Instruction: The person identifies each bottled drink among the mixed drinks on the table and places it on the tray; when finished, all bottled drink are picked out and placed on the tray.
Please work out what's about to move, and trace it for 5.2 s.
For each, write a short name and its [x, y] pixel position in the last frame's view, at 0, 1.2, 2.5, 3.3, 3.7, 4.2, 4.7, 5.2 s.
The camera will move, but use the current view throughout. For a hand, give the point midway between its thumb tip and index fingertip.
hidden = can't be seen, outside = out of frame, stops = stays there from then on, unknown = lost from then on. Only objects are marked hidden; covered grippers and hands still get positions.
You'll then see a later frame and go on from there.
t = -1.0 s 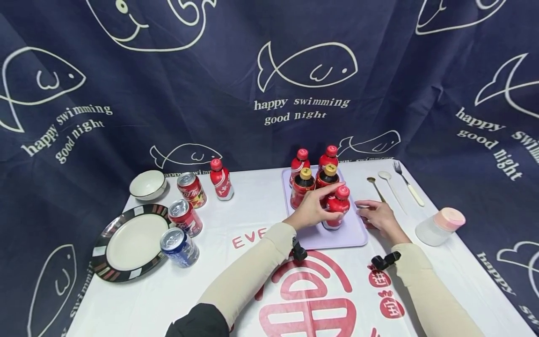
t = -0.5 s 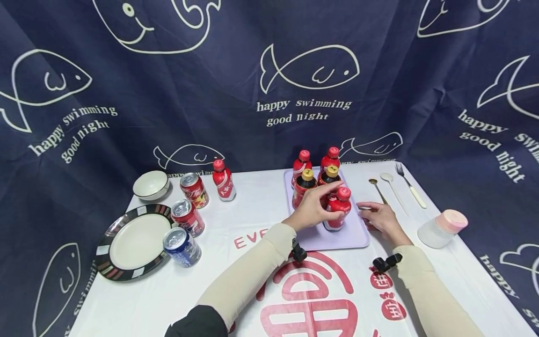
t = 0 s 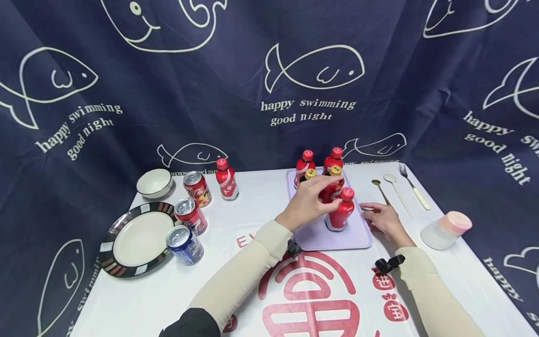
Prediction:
red bottle with red cap: [227, 180] [227, 180] [226, 180] [235, 176] [260, 180] [299, 200] [310, 212] [312, 216]
left hand: [347, 190] [234, 157] [229, 168] [239, 163] [263, 167] [306, 189] [321, 202] [323, 206]

